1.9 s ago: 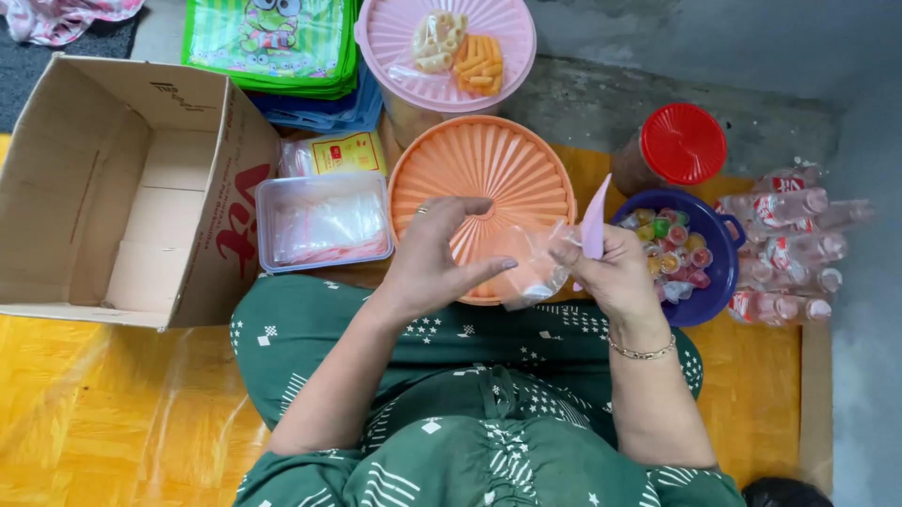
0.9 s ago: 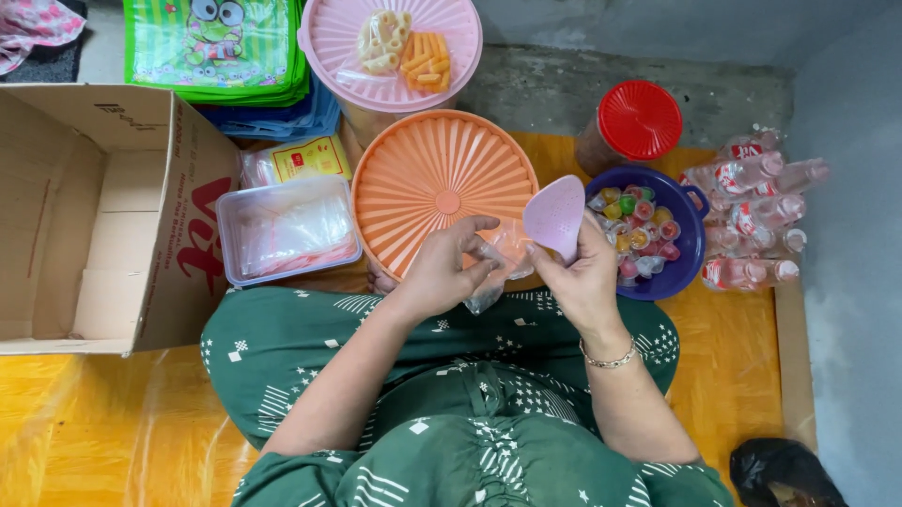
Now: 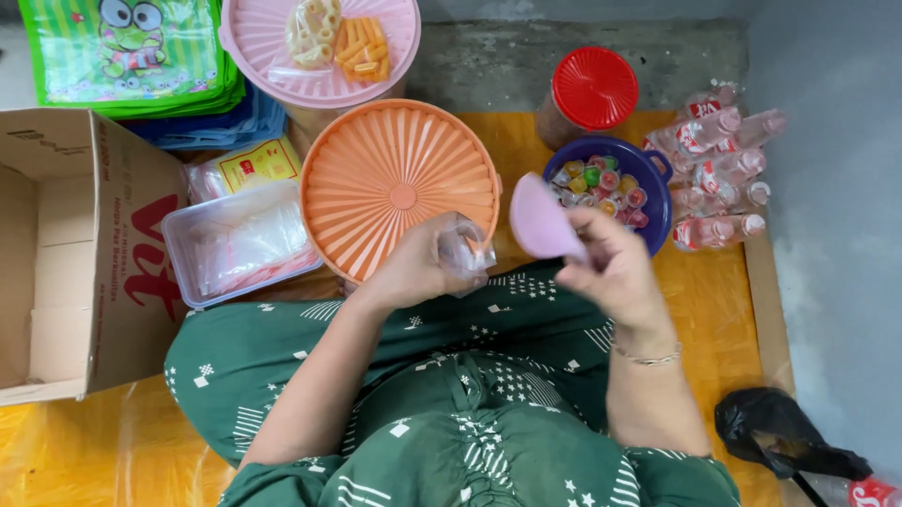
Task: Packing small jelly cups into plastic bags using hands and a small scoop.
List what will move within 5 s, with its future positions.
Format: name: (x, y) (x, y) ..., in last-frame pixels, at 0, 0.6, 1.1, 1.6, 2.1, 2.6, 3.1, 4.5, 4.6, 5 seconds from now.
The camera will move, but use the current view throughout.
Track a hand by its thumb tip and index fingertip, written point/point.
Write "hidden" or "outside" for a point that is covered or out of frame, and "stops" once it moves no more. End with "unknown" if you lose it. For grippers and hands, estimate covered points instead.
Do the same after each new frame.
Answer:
pink plastic scoop: (543, 221) (629, 207) (656, 211) (624, 201) (578, 213) (566, 211) (579, 210) (481, 231) (484, 228) (467, 268)
small clear plastic bag: (467, 255) (522, 242) (492, 246) (492, 256) (477, 264) (472, 264) (475, 268) (451, 270) (446, 270) (424, 276)
purple basket of jelly cups: (606, 197) (602, 204) (602, 202) (561, 198) stops
orange jelly cup: hidden hidden hidden hidden hidden (557, 222) (561, 221) (457, 264) (452, 262) (427, 277)
left hand: (484, 283)/(481, 240) (551, 275)/(511, 221) (517, 273)/(489, 234) (519, 290)/(488, 250) (506, 293)/(475, 252) (498, 296)/(469, 257) (504, 299)/(471, 249) (485, 296)/(461, 236) (487, 294)/(463, 237) (463, 296)/(451, 243)
right hand: (552, 275)/(554, 222) (649, 225)/(647, 212) (648, 239)/(659, 237) (607, 216)/(642, 214) (598, 221)/(599, 213) (567, 223)/(582, 214) (565, 215)/(594, 219) (459, 273)/(479, 229) (461, 274)/(476, 227) (456, 290)/(435, 253)

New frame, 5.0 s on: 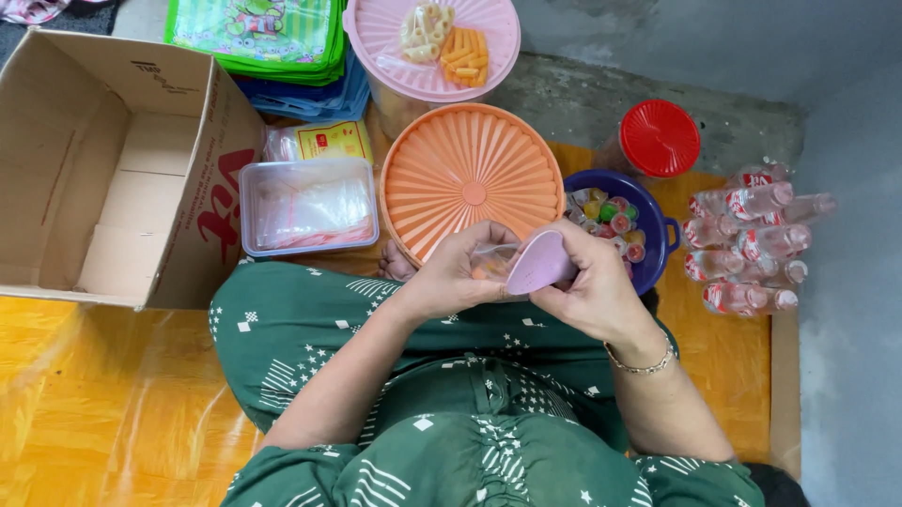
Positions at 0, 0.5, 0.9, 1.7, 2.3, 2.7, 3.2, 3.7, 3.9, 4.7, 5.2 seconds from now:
pink plastic scoop: (540, 262) (529, 266) (606, 231) (659, 247) (651, 239) (645, 216) (652, 218) (637, 227) (644, 226) (610, 249) (616, 235)
small clear plastic bag: (493, 263) (482, 272) (498, 253) (519, 253) (511, 241) (496, 239) (497, 212) (501, 224) (507, 214) (525, 229) (514, 237)
orange jelly cup: (489, 268) (468, 286) (478, 284) (497, 280) (491, 278) (487, 276) (495, 262) (486, 255) (495, 258) (491, 270) (488, 277)
green jelly cup: (607, 211) (607, 211) (607, 211) (607, 211) (607, 211) (607, 211) (607, 211) (607, 211) (607, 211) (598, 251) (608, 236)
left hand: (525, 291)/(520, 241) (493, 266)/(495, 260) (502, 274)/(502, 255) (538, 308)/(533, 248) (526, 270)/(528, 237) (514, 248)/(518, 222) (483, 198)/(508, 196) (506, 212)/(509, 207) (507, 196)/(515, 199) (539, 266)/(536, 232) (525, 250)/(524, 235)
right hand: (522, 282)/(514, 242) (524, 276)/(519, 249) (561, 249)/(593, 222) (654, 262)/(681, 250) (650, 257)/(668, 248) (659, 235)/(660, 224) (662, 238)/(671, 226) (642, 243)/(648, 228) (663, 243)/(657, 222) (629, 243)/(626, 236) (597, 242)/(630, 239)

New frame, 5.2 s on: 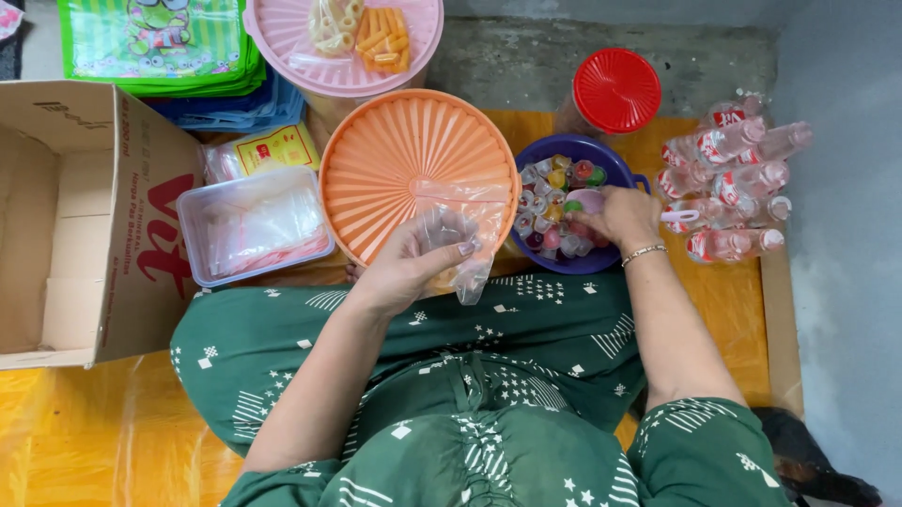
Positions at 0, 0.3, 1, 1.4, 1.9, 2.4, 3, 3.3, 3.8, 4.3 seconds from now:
pink plastic scoop: (585, 203) (602, 190) (488, 185) (455, 199) (451, 204) (458, 220) (434, 218) (423, 222) (432, 212) (443, 239)
small clear plastic bag: (459, 234) (460, 237) (437, 247) (415, 259) (417, 268) (420, 268) (416, 284) (416, 293) (424, 291) (415, 276)
orange jelly cup: (441, 279) (437, 274) hidden hidden hidden hidden (412, 308) (417, 310) (416, 313) (422, 294)
green jelly cup: (574, 207) (584, 188) (445, 213) (408, 236) (413, 249) (417, 274) (406, 273) (396, 287) (397, 279) (380, 259)
left hand: (473, 246)/(471, 229) (462, 228)/(479, 221) (457, 266)/(443, 245) (445, 271)/(436, 248) (444, 276)/(441, 240) (445, 281)/(430, 240) (440, 289)/(447, 259) (450, 296)/(446, 246) (453, 289)/(449, 252) (438, 258)/(442, 209)
right hand: (566, 213)/(601, 204) (578, 198)/(618, 198) (474, 226)/(504, 179) (445, 243)/(495, 201) (449, 258)/(485, 204) (450, 278)/(520, 218) (440, 283)/(489, 215) (416, 293)/(407, 232) (417, 262)/(421, 218) (437, 266)/(419, 240)

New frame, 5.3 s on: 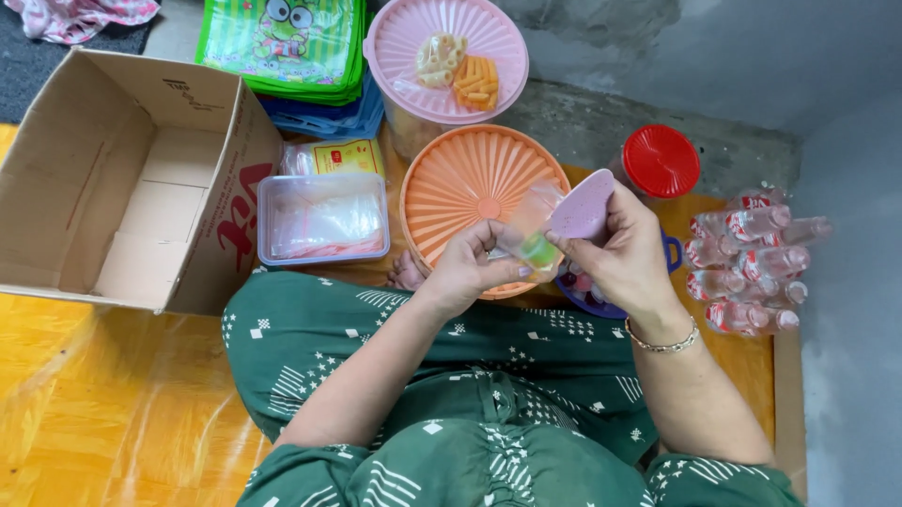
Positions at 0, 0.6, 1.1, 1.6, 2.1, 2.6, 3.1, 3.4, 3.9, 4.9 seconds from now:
pink plastic scoop: (582, 207) (560, 216) (558, 200) (565, 202) (559, 222) (547, 231) (531, 242) (561, 225) (567, 231) (588, 241)
small clear plastic bag: (533, 232) (518, 230) (516, 215) (520, 248) (522, 225) (506, 224) (493, 232) (501, 233) (512, 235) (510, 224)
orange jelly cup: (519, 259) (509, 250) (500, 241) (513, 257) (494, 235) (497, 221) (489, 229) (479, 241) (480, 235) (483, 222)
green jelly cup: (540, 251) (523, 247) (520, 230) (540, 248) (526, 248) (511, 253) (488, 246) (488, 262) (488, 252) (487, 235)
left hand: (528, 269)/(520, 236) (535, 273)/(521, 227) (513, 261)/(485, 192) (530, 271)/(522, 225) (508, 248)/(497, 201) (510, 238)/(493, 192) (512, 250)/(486, 201) (508, 240)/(489, 205) (484, 204)/(494, 219) (483, 193)/(492, 217)
right hand: (552, 225)/(572, 212) (535, 237)/(546, 217) (532, 224)/(545, 198) (555, 237)/(553, 208) (555, 242)/(561, 223) (533, 247)/(537, 224) (518, 261)/(517, 244) (525, 249)/(539, 231) (533, 244)/(549, 231) (600, 252)/(605, 247)

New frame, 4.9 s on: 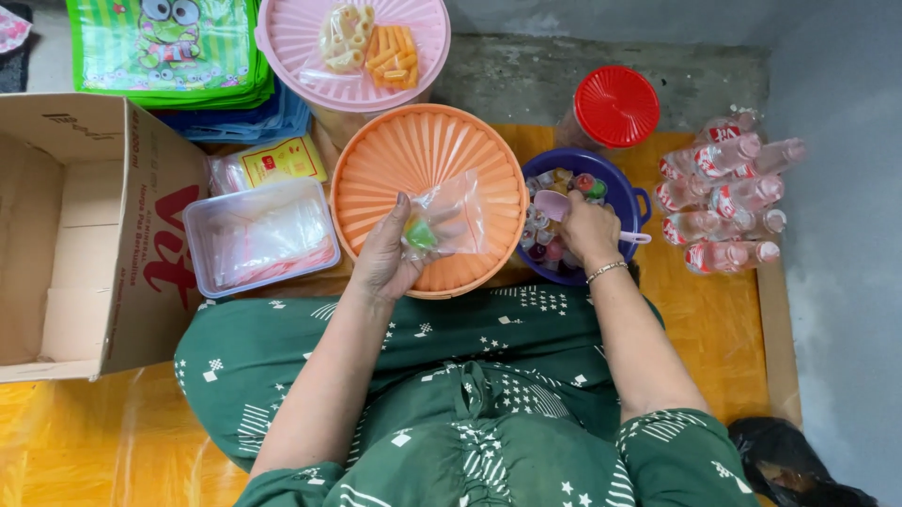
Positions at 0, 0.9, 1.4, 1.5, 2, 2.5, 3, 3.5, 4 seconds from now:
pink plastic scoop: (551, 206) (581, 183) (481, 180) (481, 178) (469, 176) (502, 145) (448, 150) (501, 152) (578, 194)
small clear plastic bag: (444, 220) (453, 217) (435, 224) (432, 222) (427, 205) (429, 200) (416, 204) (424, 187) (439, 203)
green jelly cup: (421, 235) (428, 236) (412, 240) (409, 239) (411, 230) (415, 230) (418, 224) (413, 217) (414, 231)
clear jelly cup with printed lid: hidden (579, 181) (465, 187) (465, 185) (456, 184) (505, 153) (439, 236) hidden hidden
left hand: (408, 190)/(424, 215) (424, 212)/(434, 189) (401, 212)/(423, 190) (396, 213)/(421, 188) (395, 206)/(405, 177) (406, 208)/(399, 181) (415, 205)/(403, 194) (404, 196)/(392, 186) (403, 207)/(417, 195)
right hand: (565, 215)/(569, 208) (579, 182)/(588, 193) (459, 207)/(496, 176) (459, 204)/(494, 172) (444, 201)/(486, 169) (494, 166)/(501, 161) (461, 158)/(457, 168) (482, 177)/(501, 171) (590, 208)/(598, 202)

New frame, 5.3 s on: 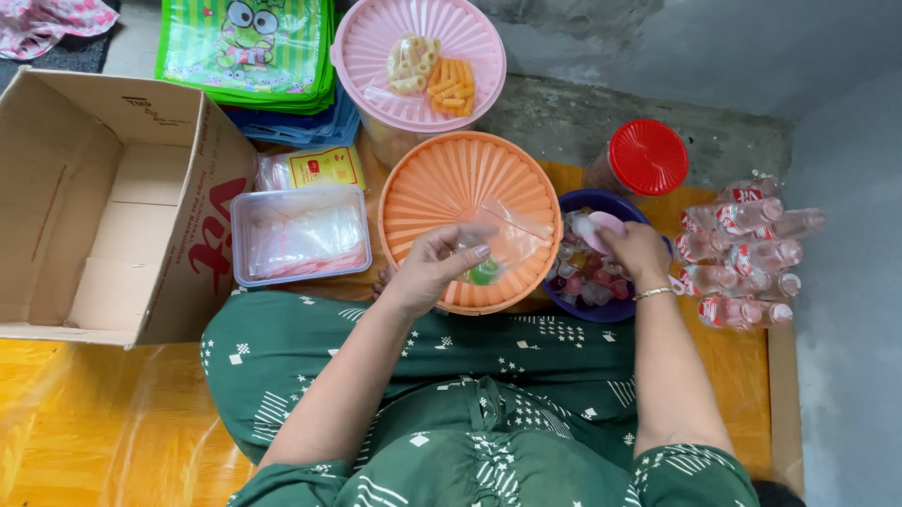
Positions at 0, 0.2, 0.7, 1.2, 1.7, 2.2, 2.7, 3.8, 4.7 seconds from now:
pink plastic scoop: (606, 228) (646, 219) (597, 211) (582, 208) (571, 213) (561, 201) (523, 207) (543, 204) (504, 206)
small clear plastic bag: (505, 245) (500, 246) (489, 232) (494, 245) (492, 251) (497, 252) (486, 252) (493, 254) (479, 245)
green jelly cup: (483, 270) (481, 265) (476, 252) (480, 261) (480, 272) (480, 270) (477, 270) (481, 272) (476, 262)
white jelly cup: (585, 227) (622, 213) (567, 216) (549, 216) (539, 220) (529, 210) (498, 219) (515, 214) (481, 218)
left hand: (490, 248)/(489, 235) (497, 261)/(496, 249) (482, 239)/(486, 237) (493, 250)/(489, 215) (488, 236)/(495, 227) (477, 232)/(484, 237) (471, 230)/(483, 230) (474, 233)/(463, 240) (474, 227)/(476, 207)
right hand: (595, 233)/(616, 243) (640, 220)/(657, 240) (587, 209)/(614, 215) (571, 207)/(600, 214) (558, 211)/(592, 219) (549, 202)/(588, 210) (516, 209)/(557, 216) (531, 207)/(578, 220) (496, 209)/(533, 219)

